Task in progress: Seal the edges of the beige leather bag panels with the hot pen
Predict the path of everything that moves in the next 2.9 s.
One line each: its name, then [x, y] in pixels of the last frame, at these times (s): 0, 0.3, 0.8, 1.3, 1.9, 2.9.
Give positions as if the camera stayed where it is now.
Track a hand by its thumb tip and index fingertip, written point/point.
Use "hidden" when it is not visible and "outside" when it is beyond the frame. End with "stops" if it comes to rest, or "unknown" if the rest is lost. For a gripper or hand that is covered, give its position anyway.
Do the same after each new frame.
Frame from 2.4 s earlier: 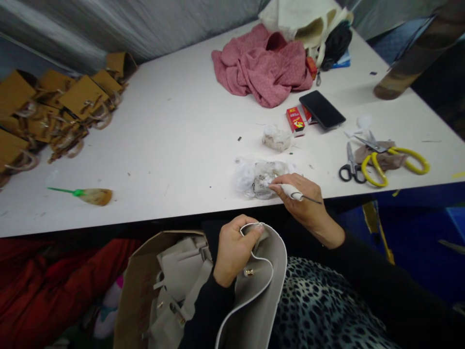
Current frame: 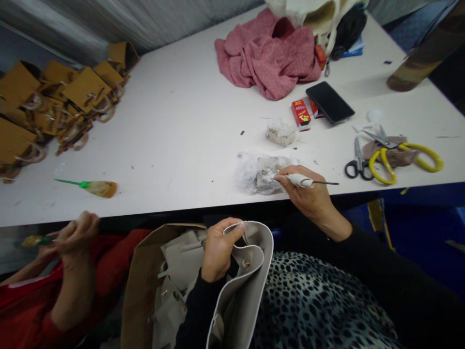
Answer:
white wrapped hot pen: [300, 180] [296, 180] [285, 196] [280, 199] [310, 271] [296, 256]
beige leather bag panel: [242, 286] [243, 292] [246, 295] [247, 298] [252, 306] [264, 328]
left hand: [246, 224]/[243, 224] [247, 227]/[244, 229] [252, 233]/[250, 233] [251, 231]/[250, 233] [261, 233]/[255, 233] [278, 256]/[272, 253]
right hand: [275, 178]/[277, 180] [272, 179]/[276, 181] [260, 205]/[260, 218] [255, 211]/[257, 221] [275, 259]/[271, 255] [269, 255]/[275, 246]

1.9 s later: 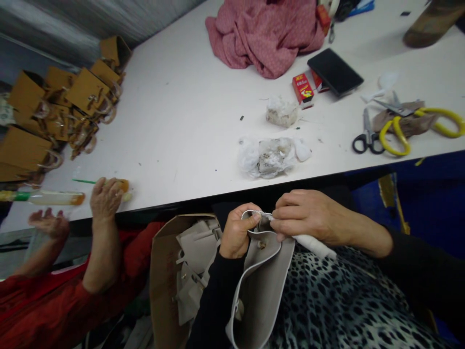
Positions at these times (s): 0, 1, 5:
white wrapped hot pen: [314, 245] [301, 234] hidden
beige leather bag panel: [259, 279] [272, 298] hidden
left hand: [264, 214]/[260, 215] [282, 234]/[277, 232] outside

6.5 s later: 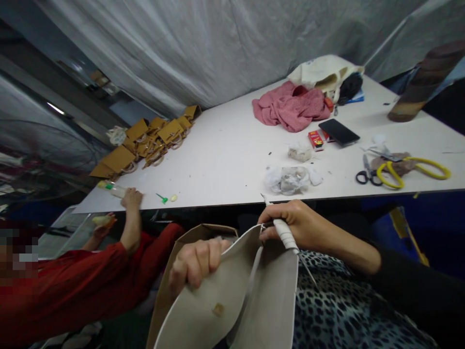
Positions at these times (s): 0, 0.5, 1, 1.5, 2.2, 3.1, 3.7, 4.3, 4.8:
white wrapped hot pen: [285, 235] [277, 239] [290, 228] [332, 180] [311, 175] [306, 187] [310, 197] [317, 171] [297, 170]
beige leather bag panel: [236, 293] [248, 298] [278, 269] [281, 247] [278, 241] [275, 251] [277, 248] [270, 244] [265, 250]
left hand: [181, 268]/[199, 286] [250, 255]/[259, 225] [273, 230]/[278, 229] [281, 212]/[282, 216] [281, 211]/[282, 214] [287, 213]/[287, 215] [283, 214]/[283, 219] [277, 209]/[274, 216] [276, 209]/[273, 215]
right hand: [261, 238]/[261, 234] [254, 233]/[259, 236] [270, 222]/[273, 230] [308, 174]/[307, 176] [293, 176]/[295, 176] [289, 193]/[289, 201] [289, 198]/[287, 207] [299, 171]/[300, 174] [286, 171]/[293, 176]

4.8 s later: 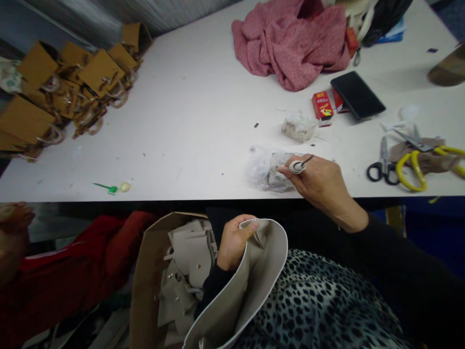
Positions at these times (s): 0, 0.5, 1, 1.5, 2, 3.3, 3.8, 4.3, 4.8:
white wrapped hot pen: [298, 167] [302, 196] [296, 201] [313, 263] [358, 255] [270, 248] [270, 239] [268, 253] [265, 248]
beige leather bag panel: [246, 283] [248, 284] [249, 290] [245, 302] [246, 309] [217, 273] [215, 264] [199, 277] [206, 272]
left hand: [261, 222]/[257, 223] [266, 225]/[262, 225] [267, 230]/[263, 228] [266, 235]/[261, 232] [269, 237]/[264, 234] [176, 298]/[172, 298] [176, 290]/[170, 295] [162, 293]/[157, 302] [167, 301]/[172, 310]
right hand: [280, 170]/[289, 173] [277, 204]/[275, 215] [271, 208]/[272, 219] [278, 254]/[276, 252] [310, 234]/[298, 226] [256, 250]/[263, 246] [253, 240]/[265, 232] [241, 254]/[254, 247] [241, 249]/[253, 241]

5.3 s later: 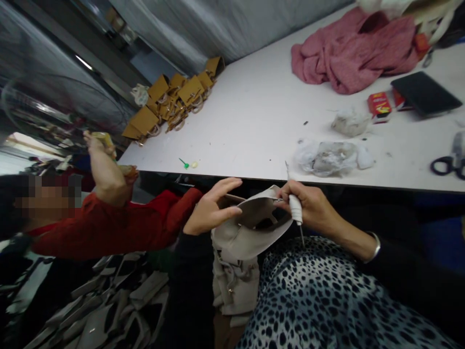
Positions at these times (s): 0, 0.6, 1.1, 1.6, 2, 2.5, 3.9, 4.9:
white wrapped hot pen: [296, 208] [290, 188] [407, 157] [386, 162] [364, 157] [390, 153] [399, 149] [366, 142]
beige leather bag panel: [253, 225] [260, 227] [278, 220] [314, 216] [314, 217] [313, 220] [311, 218] [304, 216]
left hand: [243, 210]/[243, 183] [275, 187]/[273, 186] [293, 173]/[287, 178] [327, 180]/[321, 185] [327, 183]/[322, 185] [327, 184]/[322, 187] [320, 180]/[315, 184] [310, 174]/[302, 179]
right hand: [276, 203]/[285, 202] [276, 181]/[282, 183] [379, 141]/[361, 143] [352, 153]/[348, 156] [337, 151]/[339, 157] [353, 147]/[348, 156] [366, 143]/[357, 154] [339, 141]/[340, 150]

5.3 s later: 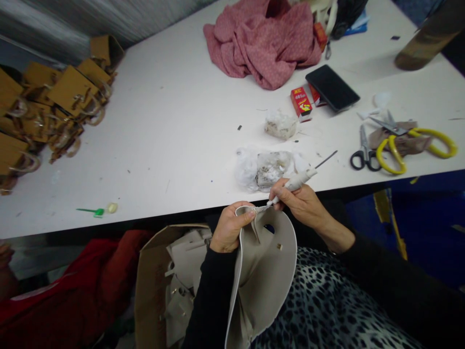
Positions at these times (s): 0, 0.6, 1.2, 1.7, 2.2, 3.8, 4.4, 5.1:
white wrapped hot pen: [299, 180] [293, 181] [305, 230] [337, 218] [300, 239] outside [313, 171] [314, 191]
beige leather bag panel: [263, 273] [263, 276] [263, 279] [266, 281] [269, 286] outside hidden hidden
small white plastic wad: [301, 162] [301, 162] [301, 162] [301, 162] [301, 162] [301, 162] [300, 162] [290, 177]
left hand: [259, 212]/[253, 210] [260, 213]/[255, 211] [258, 215]/[253, 213] [268, 222]/[259, 220] [279, 238]/[271, 230] [221, 211]/[223, 211] [220, 211]/[221, 216] [221, 210]/[223, 217]
right hand: [273, 187]/[270, 201] [269, 189]/[267, 201] [270, 231]/[266, 227] [302, 207]/[287, 195] [267, 239]/[274, 226] outside [296, 168]/[300, 156] [294, 181]/[291, 174]

